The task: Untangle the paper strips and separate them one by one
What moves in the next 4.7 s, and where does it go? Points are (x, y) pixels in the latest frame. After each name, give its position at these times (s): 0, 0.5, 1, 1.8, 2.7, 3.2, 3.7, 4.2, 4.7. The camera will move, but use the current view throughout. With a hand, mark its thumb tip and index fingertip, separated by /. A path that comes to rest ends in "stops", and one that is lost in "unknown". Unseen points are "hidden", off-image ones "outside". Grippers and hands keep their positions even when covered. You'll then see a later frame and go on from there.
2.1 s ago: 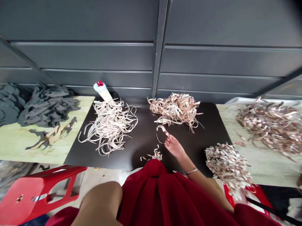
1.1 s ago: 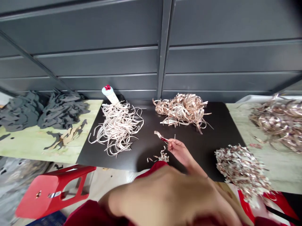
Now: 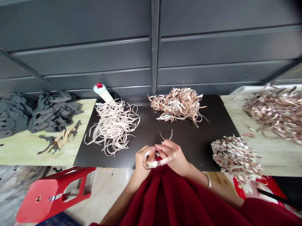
rose-gold and white paper strip: (150, 165) (158, 174) (161, 170) (144, 142) (157, 139) (152, 136) (151, 145) (149, 146) (150, 142)
left hand: (155, 148)/(156, 160) (156, 150)/(159, 156) (156, 150)/(159, 153) (157, 148)/(155, 157) (155, 154)/(155, 159) (153, 153)/(149, 162) (157, 156)/(158, 148) (149, 146)/(150, 146) (156, 147)/(151, 156)
right hand: (159, 148)/(154, 149) (160, 146)/(157, 150) (160, 146)/(159, 151) (157, 150)/(159, 154) (164, 150)/(163, 155) (157, 151)/(160, 156) (155, 155)/(157, 159) (154, 156)/(153, 159) (153, 139)/(153, 139)

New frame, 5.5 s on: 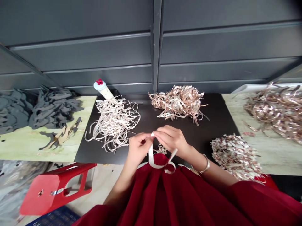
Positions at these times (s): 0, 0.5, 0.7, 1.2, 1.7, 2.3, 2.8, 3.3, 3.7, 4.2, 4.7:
rose-gold and white paper strip: (151, 154) (146, 157) (144, 155) (157, 147) (160, 149) (155, 140) (151, 140) (153, 136) (156, 141) (155, 139) (156, 135)
left hand: (152, 138)/(155, 141) (153, 137)/(155, 141) (153, 136)/(155, 138) (157, 143)/(156, 152) (159, 148)/(161, 156) (156, 151)/(163, 153) (159, 150)/(160, 140) (158, 147)/(158, 139) (161, 151)/(161, 139) (159, 145)/(162, 143) (154, 141)/(158, 137)
right hand: (158, 136)/(153, 137) (158, 134)/(158, 137) (156, 136)/(157, 137) (155, 145)/(158, 146) (159, 147)/(163, 149) (162, 147)/(158, 153) (160, 151)/(155, 156) (169, 144)/(157, 139) (160, 146)/(156, 148) (161, 145)/(156, 147) (159, 156)/(155, 142)

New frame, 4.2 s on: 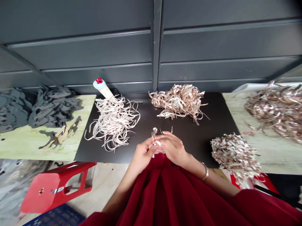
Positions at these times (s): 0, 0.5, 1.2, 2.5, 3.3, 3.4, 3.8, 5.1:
rose-gold and white paper strip: (155, 138) (156, 135) (159, 136) (159, 140) (157, 139) (157, 139) (154, 141) (163, 130)
left hand: (159, 145)/(161, 142) (153, 141)/(158, 136) (157, 146)/(161, 139) (159, 146)/(165, 147) (153, 146)/(160, 142) (155, 146)/(160, 144) (155, 143)/(159, 140) (157, 148)/(162, 138)
right hand: (160, 145)/(155, 146) (158, 155)/(154, 141) (163, 141)/(159, 144) (166, 144)/(162, 147) (164, 145)/(159, 147) (163, 150)/(157, 147) (177, 148)/(179, 138) (169, 133)/(167, 133)

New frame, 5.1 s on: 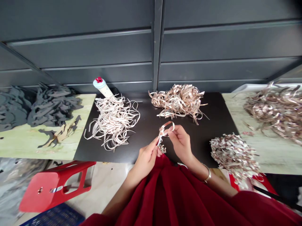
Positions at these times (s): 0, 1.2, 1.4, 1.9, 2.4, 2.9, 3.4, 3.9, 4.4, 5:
rose-gold and white paper strip: (166, 136) (166, 136) (165, 135) (159, 116) hidden hidden hidden hidden hidden hidden
left hand: (157, 147)/(162, 137) (125, 136)/(127, 132) (127, 136)/(128, 132) (152, 138)/(155, 139) (153, 138)/(152, 142) (147, 139)/(148, 144) (155, 142)/(154, 146) (152, 141)/(152, 147) (156, 144)/(154, 152) (157, 142)/(155, 147)
right hand: (169, 132)/(167, 132) (167, 140)/(164, 140) (171, 137)/(168, 136) (158, 131)/(161, 137) (161, 130)/(160, 128) (163, 131)/(161, 132) (161, 144)/(159, 142) (161, 144)/(158, 148) (160, 147)/(161, 153) (157, 144)/(160, 149)

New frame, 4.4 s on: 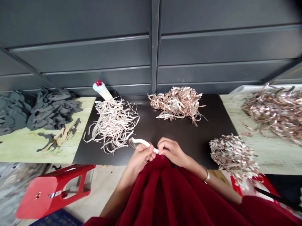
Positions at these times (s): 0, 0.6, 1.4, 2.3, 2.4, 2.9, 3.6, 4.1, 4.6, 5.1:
rose-gold and white paper strip: (139, 141) (135, 154) (161, 129) (142, 137) (143, 139) (152, 136) (150, 140) (147, 140) (145, 140) (145, 143)
left hand: (155, 146)/(153, 154) (156, 144)/(154, 149) (155, 147)/(154, 156) (158, 157)/(155, 165) (159, 160)/(157, 167) (159, 157)/(155, 167) (155, 153)/(158, 145) (160, 158)/(157, 144) (159, 154)/(152, 142) (156, 158)/(153, 146)
right hand: (159, 149)/(160, 155) (156, 146)/(159, 151) (159, 149)/(160, 156) (158, 158)/(162, 165) (160, 161)/(163, 166) (161, 165)/(163, 159) (156, 154)/(159, 158) (159, 154)/(152, 153) (159, 152)/(149, 150) (164, 152)/(152, 153)

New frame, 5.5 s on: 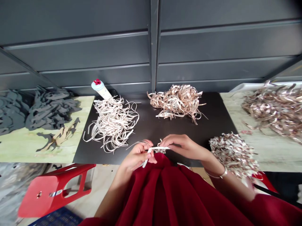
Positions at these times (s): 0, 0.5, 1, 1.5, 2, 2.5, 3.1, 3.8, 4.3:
rose-gold and white paper strip: (150, 148) (149, 145) (151, 142) (155, 147) (154, 148) (151, 144) (143, 141) (134, 143) (134, 138)
left hand: (152, 156)/(151, 147) (155, 150)/(152, 155) (154, 151)/(151, 161) (158, 155)/(153, 164) (154, 153)/(159, 152) (153, 146)/(157, 143) (152, 145)/(155, 143) (146, 152)/(149, 154) (134, 145)/(134, 147)
right hand: (170, 146)/(163, 149) (175, 145)/(174, 152) (193, 122)/(181, 122) (155, 153)/(160, 154) (159, 147)/(157, 146) (158, 147)/(150, 146) (167, 142)/(162, 141) (150, 144)/(151, 141) (158, 148)/(155, 147)

